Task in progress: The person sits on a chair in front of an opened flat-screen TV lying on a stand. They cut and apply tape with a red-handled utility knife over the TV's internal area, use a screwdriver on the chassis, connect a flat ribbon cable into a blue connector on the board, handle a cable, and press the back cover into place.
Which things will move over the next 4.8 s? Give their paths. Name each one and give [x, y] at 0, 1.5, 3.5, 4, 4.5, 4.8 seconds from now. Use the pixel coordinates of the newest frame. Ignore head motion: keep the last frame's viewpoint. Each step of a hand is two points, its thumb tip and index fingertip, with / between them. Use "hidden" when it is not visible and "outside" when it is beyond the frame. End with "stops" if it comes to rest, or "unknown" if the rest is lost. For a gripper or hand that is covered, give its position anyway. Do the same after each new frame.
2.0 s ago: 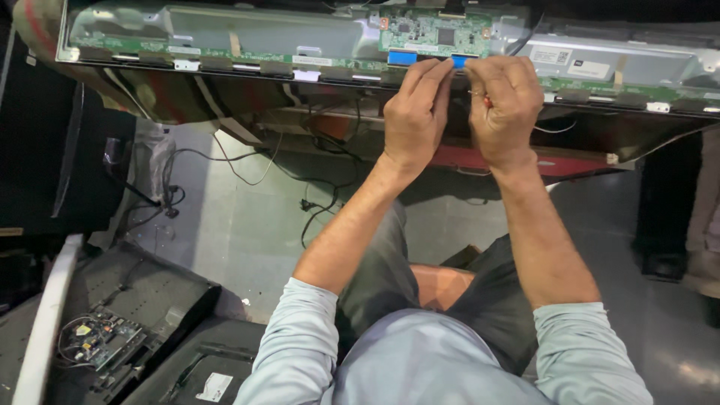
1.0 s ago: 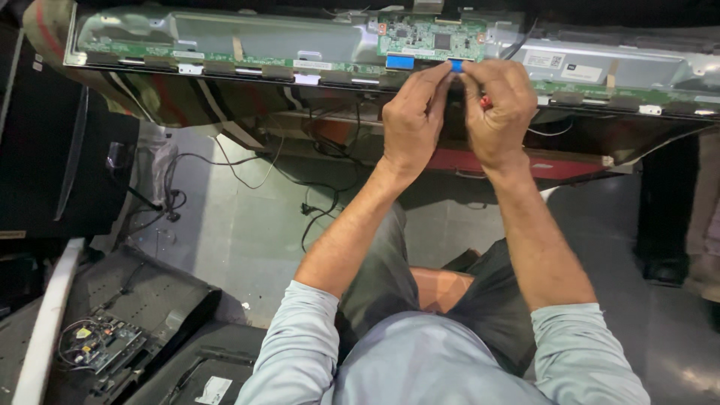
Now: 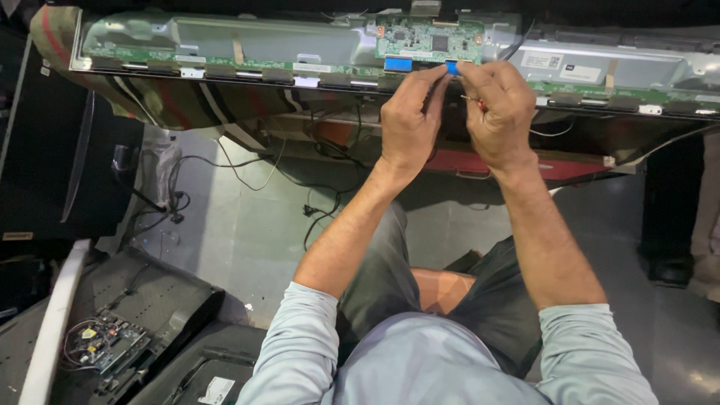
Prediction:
blue-tipped flat ribbon cable: [453, 68] [454, 68] [425, 77] [427, 68] [417, 64] [410, 71]
red-handled screwdriver: [480, 105] [483, 98] hidden hidden [657, 171] hidden
small whitish tape roll: hidden hidden hidden hidden [607, 148] [525, 215]
left hand: [445, 81]/[443, 67] [445, 80]/[441, 67] [412, 77]/[416, 77] [427, 72]/[419, 63] [414, 68]/[412, 63] [411, 73]/[411, 70]

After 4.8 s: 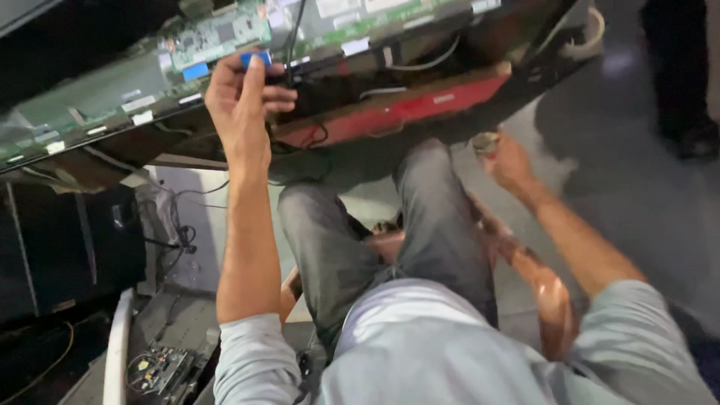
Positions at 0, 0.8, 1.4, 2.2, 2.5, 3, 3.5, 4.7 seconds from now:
blue-tipped flat ribbon cable: [255, 60] [257, 64] [257, 61] [263, 55] [271, 53] [253, 54] stops
red-handled screwdriver: hidden hidden hidden [437, 129] [338, 73] [330, 73] [334, 74] [342, 69]
left hand: [255, 61]/[260, 57] [258, 80]/[268, 74] [267, 83]/[283, 79] [279, 58]/[297, 54] [293, 59]/[302, 48] [295, 63]/[298, 44] [295, 66]/[298, 51] [293, 63]/[300, 53]
right hand: [475, 146]/[485, 126] [420, 93]/[427, 79] [429, 108]/[435, 99] [414, 129]/[422, 123] [306, 59]/[299, 37] [299, 58]/[286, 42] [302, 58]/[292, 46] [309, 54]/[307, 45]

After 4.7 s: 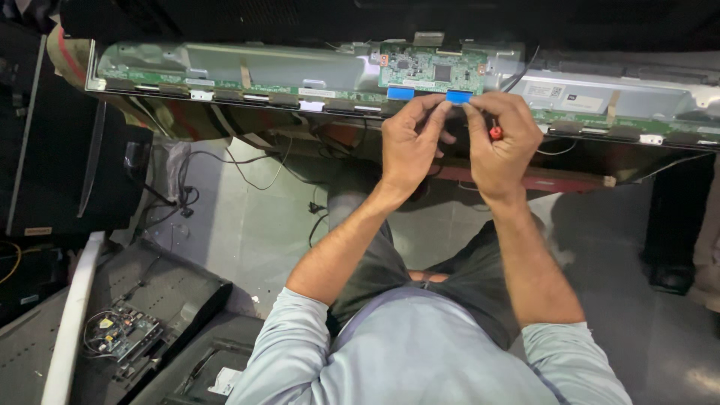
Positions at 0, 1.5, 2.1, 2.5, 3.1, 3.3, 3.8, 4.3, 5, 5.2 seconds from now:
red-handled screwdriver: [495, 133] [493, 134] [483, 138] [483, 132] [478, 129] [497, 138] [414, 164] [360, 180] hidden hidden
black power cord with plug: [317, 194] [317, 194] [317, 194] [317, 194] [317, 194] [317, 194] [317, 194] [317, 194] [341, 171] [357, 176]
left hand: [446, 107]/[450, 99] [451, 112]/[453, 102] [450, 108]/[452, 98] [447, 107]/[450, 95] [446, 104]/[449, 91] [428, 124]/[428, 104] [221, 153]/[227, 147] unknown
right hand: [467, 107]/[475, 101] [470, 109]/[471, 103] [464, 110]/[470, 99] [460, 109]/[468, 89] [461, 112]/[458, 92] [472, 120]/[482, 101] [358, 198]/[357, 192] [374, 184]/[373, 180] [427, 183]/[428, 176] [428, 181]/[428, 171]

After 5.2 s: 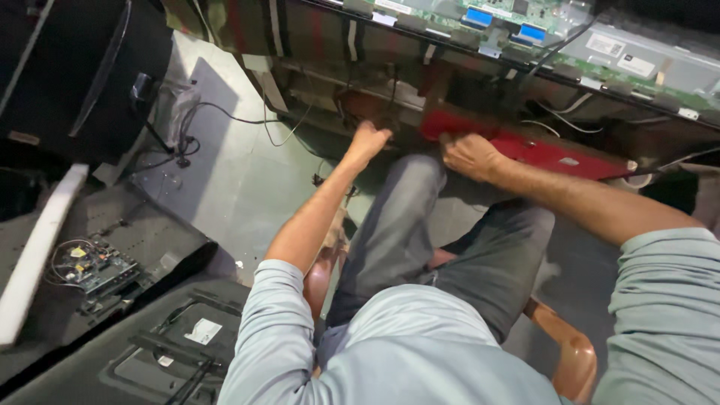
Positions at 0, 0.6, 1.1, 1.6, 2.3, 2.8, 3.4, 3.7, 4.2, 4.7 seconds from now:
red-handled screwdriver: hidden hidden [410, 133] [347, 95] [397, 99] [332, 106] [278, 112] [297, 88] [278, 84] hidden
black power cord with plug: [388, 130] [415, 130] [328, 144] [284, 157] [279, 163] [258, 178] [254, 170] [247, 165] [261, 162] [260, 176]
white power socket box: [257, 63] [257, 63] [257, 63] [257, 63] [257, 63] [257, 63] [257, 63] [257, 63] [255, 65] [260, 41]
left hand: [397, 124]/[397, 122] [436, 125]/[434, 117] [277, 149]/[281, 147] [251, 131]/[261, 118] [247, 151]/[252, 147] [103, 135]/[115, 122] [254, 116]/[264, 104] [273, 149]/[282, 118] [257, 75]/[271, 85] [263, 53]/[271, 51]
right hand: [450, 155]/[451, 146] [427, 125]/[431, 119] [413, 126]/[423, 122] [335, 104]/[327, 107] [357, 127]/[363, 124] [395, 169]/[387, 151] [257, 88]/[260, 101] [260, 92]/[278, 101] [271, 86]/[244, 56] [265, 35]/[253, 7]

